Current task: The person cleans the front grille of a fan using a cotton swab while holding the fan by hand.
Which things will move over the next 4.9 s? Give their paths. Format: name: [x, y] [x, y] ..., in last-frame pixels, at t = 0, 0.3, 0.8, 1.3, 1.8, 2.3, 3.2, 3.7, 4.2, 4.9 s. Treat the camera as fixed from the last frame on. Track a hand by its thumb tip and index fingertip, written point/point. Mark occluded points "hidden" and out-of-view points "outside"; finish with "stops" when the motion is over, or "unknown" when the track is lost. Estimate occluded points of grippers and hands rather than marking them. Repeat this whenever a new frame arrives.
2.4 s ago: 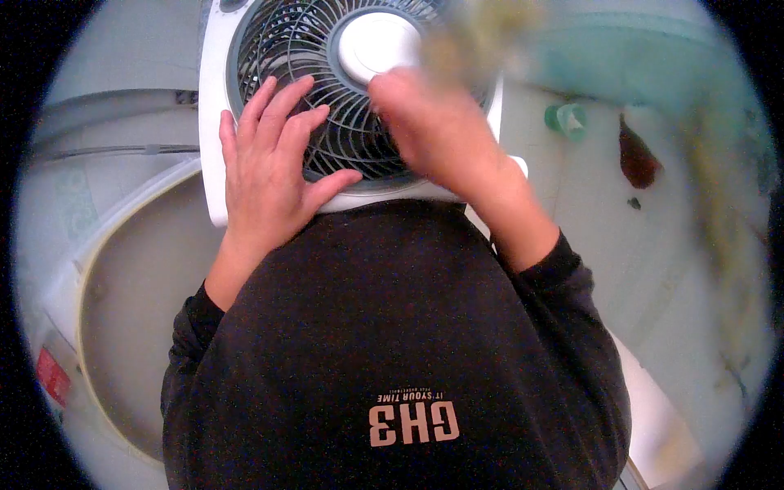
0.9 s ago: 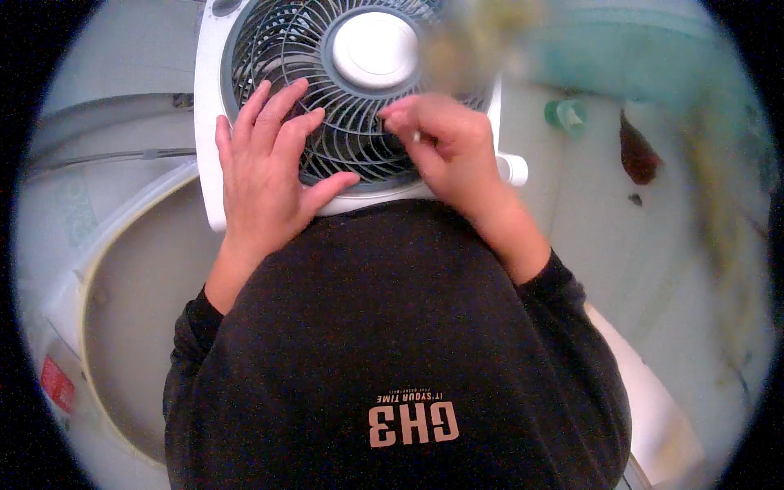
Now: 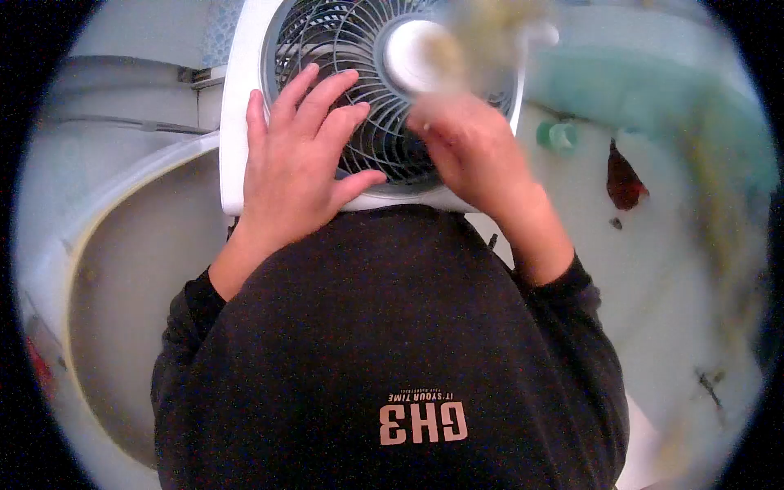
cotton swab: [418, 124] [411, 123] [454, 120] [431, 138] [419, 140] [434, 135] [429, 124] [432, 138] [434, 127] [424, 120]
right hand: [424, 127]/[427, 120] [416, 117]/[414, 111] [452, 110]/[461, 112] [431, 132]/[428, 125] [429, 131]/[426, 125] [434, 135]/[432, 127] [432, 137]/[434, 127] [434, 141]/[432, 131] [437, 128]/[431, 118] [423, 129]/[423, 122]

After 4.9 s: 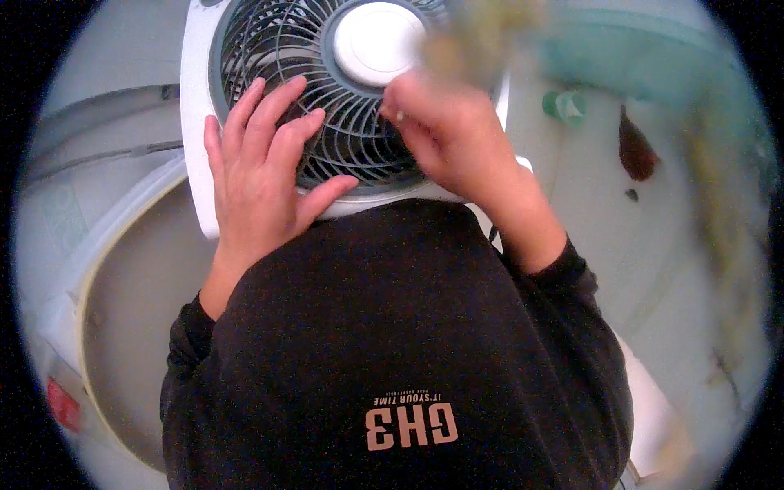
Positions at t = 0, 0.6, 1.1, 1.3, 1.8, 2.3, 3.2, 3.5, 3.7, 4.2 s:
cotton swab: [394, 114] [408, 140] [381, 137] [402, 119] [397, 119] [414, 109] [417, 116] [399, 117] stops
right hand: [395, 124]/[393, 118] [409, 135]/[410, 130] [394, 133]/[394, 126] [410, 127]/[410, 118] [405, 130]/[406, 122] [418, 110]/[423, 103] [420, 113]/[428, 112] [392, 125]/[402, 122] [402, 115]/[413, 118] [397, 122]/[403, 119]

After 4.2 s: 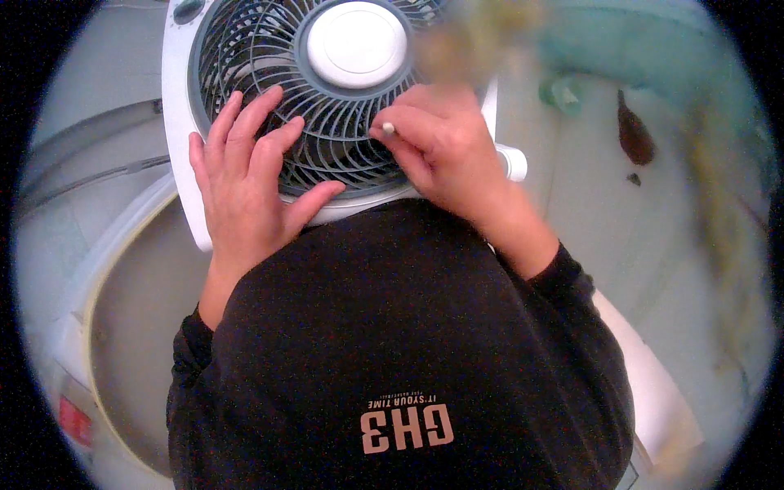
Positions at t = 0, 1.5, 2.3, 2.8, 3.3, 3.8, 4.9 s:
cotton swab: [385, 129] [491, 78] [468, 52] [458, 58] [425, 93] [448, 72] [472, 10]
right hand: [383, 133]/[389, 129] [486, 80]/[485, 72] [457, 52]/[455, 50] [457, 53]/[451, 54] [425, 86]/[419, 80] [444, 69]/[442, 64] [468, 11]/[470, 12]

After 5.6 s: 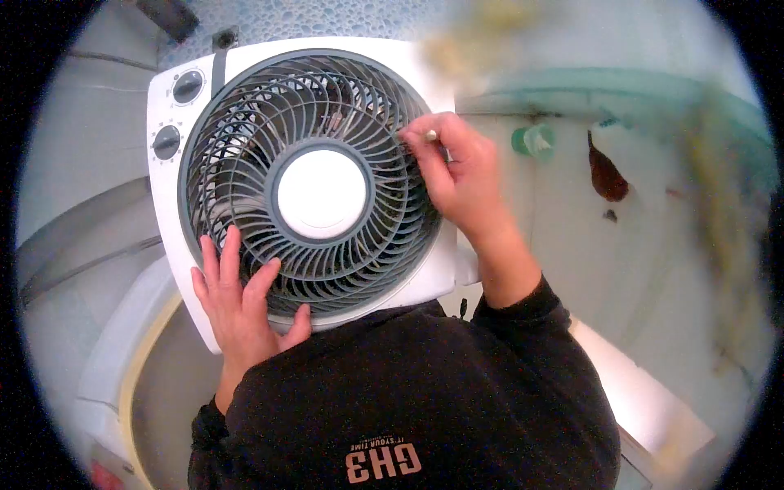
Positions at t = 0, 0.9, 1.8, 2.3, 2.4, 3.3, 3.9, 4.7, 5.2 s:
white box fan with gray grille: [310, 187] [307, 188] [292, 201] [286, 200] [285, 202] [290, 205] [293, 208] [296, 212] [297, 214]
cotton swab: [419, 136] [419, 86] [389, 68] [381, 64] [368, 68] [369, 86] [366, 81] [348, 90] [336, 96]
left hand: [292, 305]/[272, 263] [296, 309]/[275, 268] [302, 319]/[272, 278] stops
right hand: [417, 128]/[420, 134] [414, 87]/[412, 91] [381, 69]/[391, 71] [372, 71]/[379, 71] [362, 70]/[367, 68] [364, 86]/[375, 83] [372, 74]/[370, 74] [340, 109]/[339, 108] [338, 99]/[345, 95]

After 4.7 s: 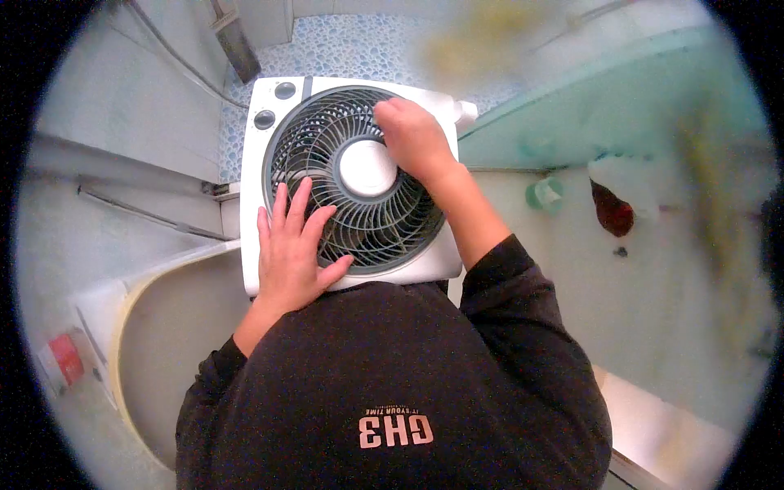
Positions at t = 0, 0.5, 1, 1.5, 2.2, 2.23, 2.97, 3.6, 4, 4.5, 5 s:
right hand: [385, 118]/[385, 117] [385, 111]/[388, 110] [396, 108]/[409, 113] [393, 115]/[403, 120] [406, 109]/[415, 114] [404, 111]/[413, 116] [382, 119]/[382, 116] [390, 123]/[397, 124] [394, 120]/[396, 120] [383, 119]/[391, 121] [381, 117]/[382, 116]

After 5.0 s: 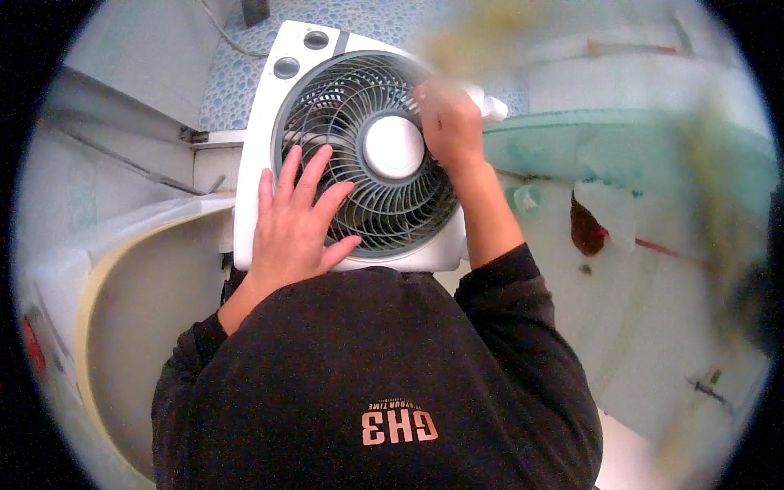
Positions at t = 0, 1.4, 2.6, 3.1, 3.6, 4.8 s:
white box fan with gray grille: [368, 152] [369, 153] [379, 154] [379, 153] [379, 152] [350, 162]
cotton swab: [418, 94] [432, 94] [426, 97] hidden hidden [407, 134]
left hand: [346, 241]/[344, 185] [346, 239]/[345, 186] [347, 238]/[347, 186] [351, 240]/[348, 188] [351, 240]/[348, 188] [304, 222]/[291, 197]
right hand: [421, 96]/[424, 96] [438, 85]/[442, 90] [434, 84]/[436, 88] [447, 28]/[452, 29] [462, 27]/[455, 29] [421, 126]/[422, 125]

